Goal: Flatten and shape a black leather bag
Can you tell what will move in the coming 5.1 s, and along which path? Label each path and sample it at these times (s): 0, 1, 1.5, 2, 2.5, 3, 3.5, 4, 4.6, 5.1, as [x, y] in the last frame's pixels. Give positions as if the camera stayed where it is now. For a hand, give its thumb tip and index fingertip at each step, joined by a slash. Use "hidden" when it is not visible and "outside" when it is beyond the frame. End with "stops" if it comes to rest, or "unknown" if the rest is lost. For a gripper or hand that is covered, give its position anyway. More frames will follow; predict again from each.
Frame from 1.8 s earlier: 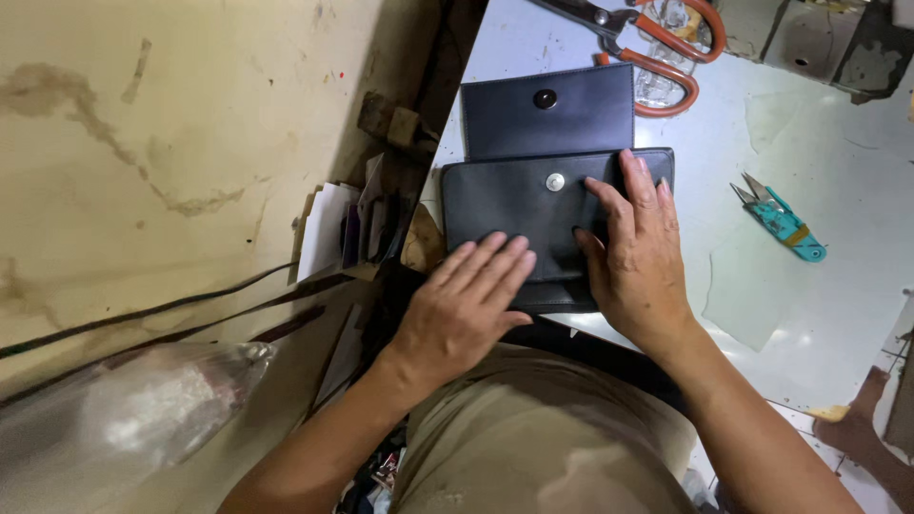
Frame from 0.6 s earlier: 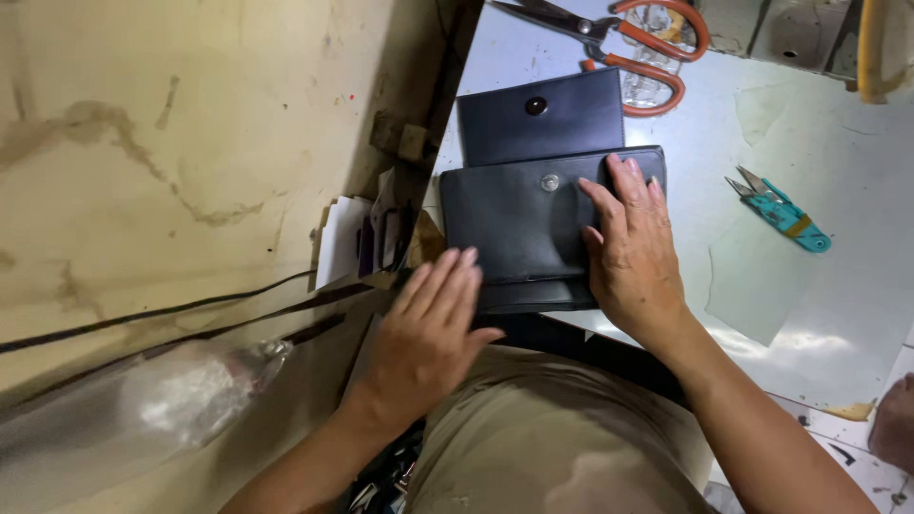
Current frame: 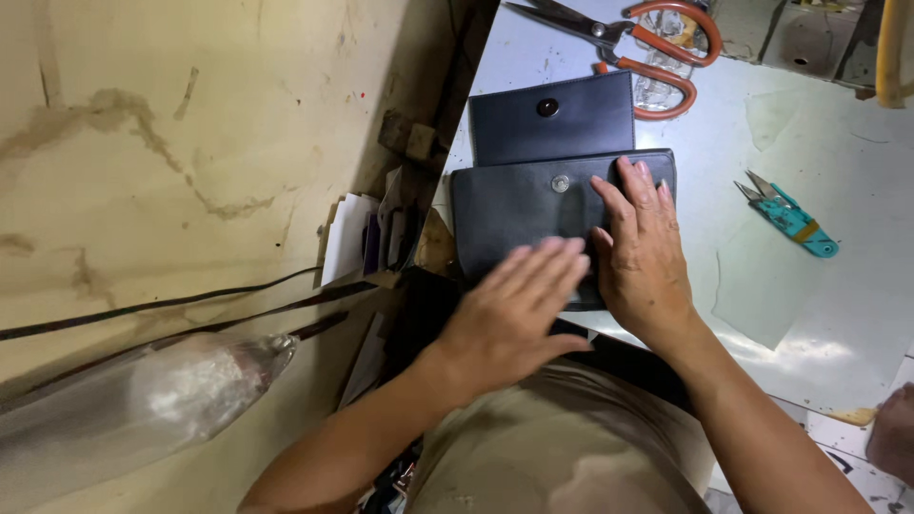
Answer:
black leather bag: [563, 208] [561, 209] [568, 198] [557, 192] [559, 190] [560, 192] [554, 192] stops
left hand: [594, 351]/[585, 260] [605, 351]/[597, 259] [476, 256]/[457, 207] [482, 233]/[466, 173] [475, 232]/[468, 179] [471, 232]/[466, 180] [473, 232]/[465, 180] [473, 232]/[464, 179] [505, 280]/[490, 202] [503, 285]/[467, 183]
right hand: [594, 233]/[597, 181] [596, 228]/[603, 176] [495, 283]/[541, 172] [506, 269]/[528, 173] [488, 259]/[491, 174] [465, 259]/[465, 179] [487, 263]/[479, 194] [539, 268]/[536, 207] [537, 274]/[524, 226] [528, 274]/[527, 192]

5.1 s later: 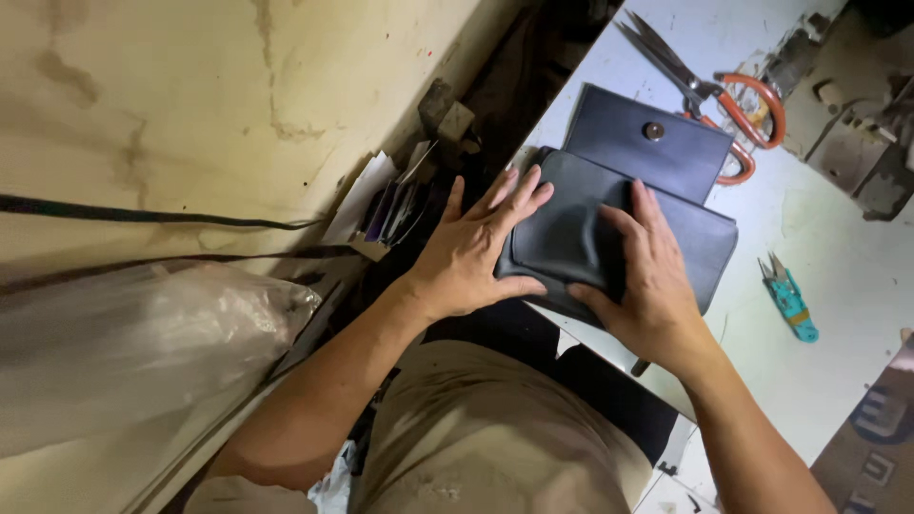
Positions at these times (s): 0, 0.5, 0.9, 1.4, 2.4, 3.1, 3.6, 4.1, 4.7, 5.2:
left hand: [540, 293]/[546, 184] [547, 291]/[534, 175] [537, 289]/[541, 178] [543, 293]/[541, 182] [542, 290]/[534, 177] stops
right hand: [573, 290]/[604, 211] [522, 259]/[572, 173] [503, 257]/[548, 177] [550, 279]/[581, 205] [513, 261]/[537, 193] [516, 265]/[538, 225] [532, 274]/[543, 231] [529, 276]/[545, 242] [554, 280]/[563, 257] [598, 285]/[589, 235]

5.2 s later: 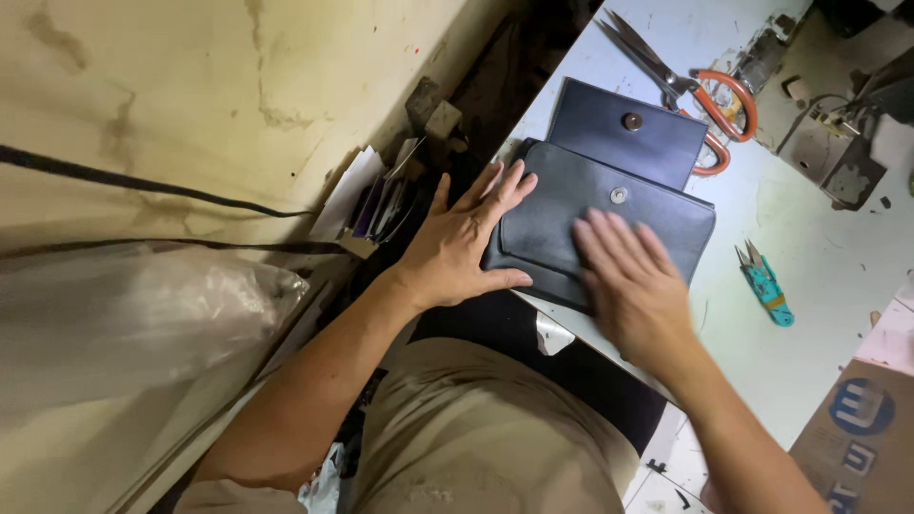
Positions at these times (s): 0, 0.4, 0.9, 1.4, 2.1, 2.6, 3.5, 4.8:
left hand: [529, 282]/[522, 164] [530, 280]/[536, 173] [532, 282]/[531, 167] [535, 279]/[531, 164] [534, 279]/[537, 172] [530, 279]/[534, 171] [569, 297]/[569, 171] [570, 294]/[574, 185]
right hand: [586, 274]/[576, 224] [598, 313]/[608, 257] [635, 324]/[642, 277] [628, 292]/[635, 271] [590, 280]/[599, 261] [594, 285]/[606, 276] [584, 294]/[580, 258] [631, 303]/[634, 263]

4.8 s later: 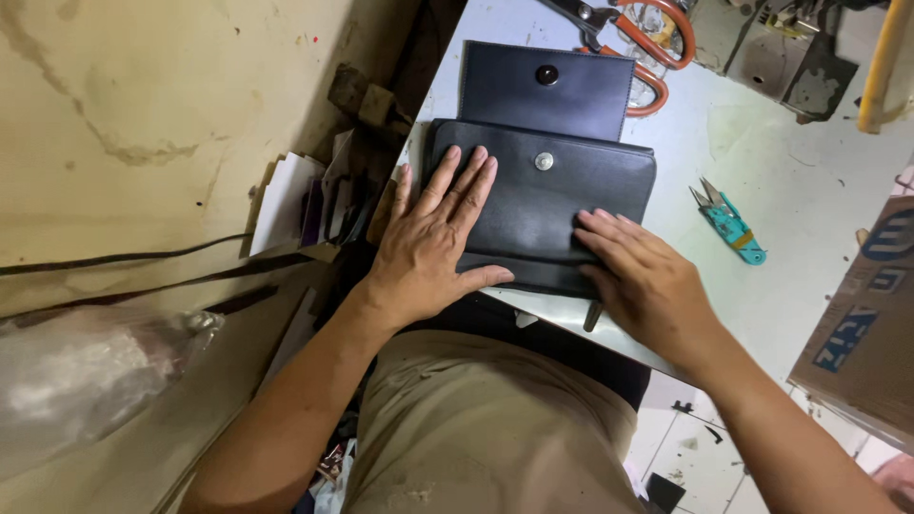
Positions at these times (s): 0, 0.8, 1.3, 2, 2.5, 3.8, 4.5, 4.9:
left hand: [513, 277]/[493, 161] [514, 278]/[496, 164] [516, 277]/[497, 163] [517, 278]/[501, 167] [519, 278]/[504, 168] [588, 234]/[585, 172] stops
right hand: [580, 275]/[574, 233] [563, 271]/[573, 237] [598, 272]/[603, 251] [618, 284]/[620, 259] [636, 282]/[640, 259] [585, 258]/[602, 245] [622, 265]/[622, 253] [656, 262]/[646, 252]

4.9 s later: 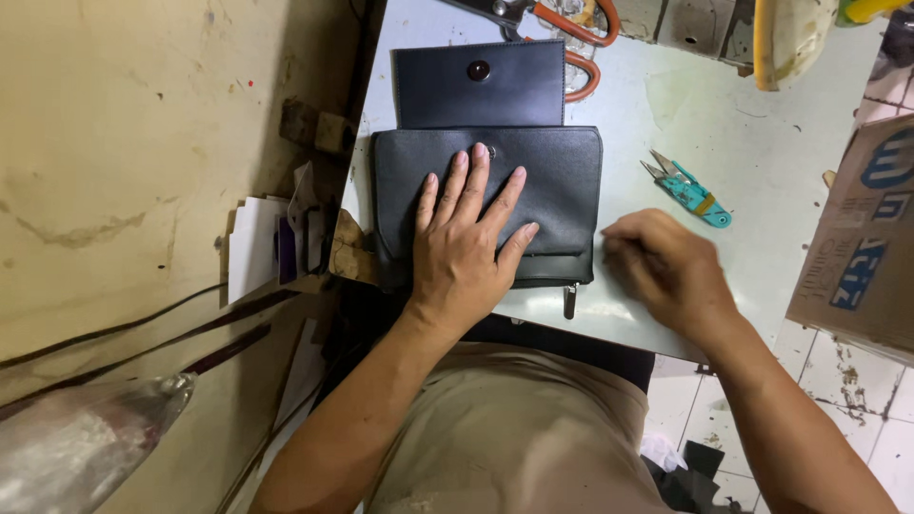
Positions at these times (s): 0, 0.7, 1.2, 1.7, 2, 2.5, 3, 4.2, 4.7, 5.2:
black leather bag: [487, 178] [492, 179] [492, 180] [481, 176] [477, 174] [471, 176] stops
left hand: [536, 227]/[522, 172] [566, 260]/[528, 171] [553, 261]/[540, 189] [505, 323]/[512, 287] [501, 321]/[505, 285] [494, 327]/[498, 293] [499, 324]/[503, 285] stops
right hand: [615, 247]/[602, 240] [558, 262]/[563, 233] [563, 254]/[564, 231] [534, 252]/[549, 240] [456, 249]/[480, 242] [388, 251]/[398, 243] [395, 259]/[399, 246] [380, 263]/[379, 257] [373, 261]/[377, 251] [390, 264]/[395, 252]

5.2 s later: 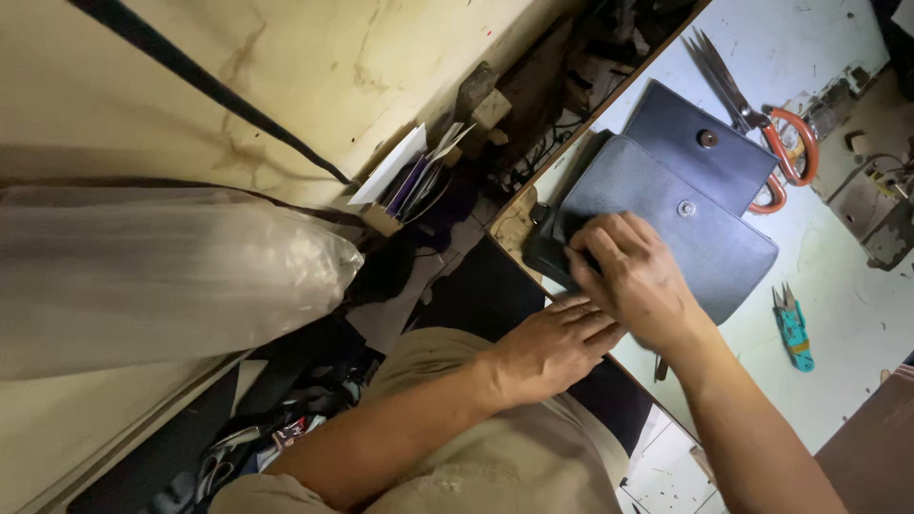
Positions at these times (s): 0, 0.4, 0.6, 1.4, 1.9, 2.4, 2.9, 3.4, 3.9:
left hand: [600, 358]/[625, 327] [570, 327]/[574, 284] [564, 317]/[572, 277] stops
right hand: [565, 256]/[574, 248] [567, 281]/[556, 252] [581, 293]/[566, 262] [559, 247]/[570, 241] [573, 253]/[578, 252] [588, 259]/[593, 256] [555, 246]/[575, 240] [586, 261]/[595, 255] [594, 268]/[605, 262]

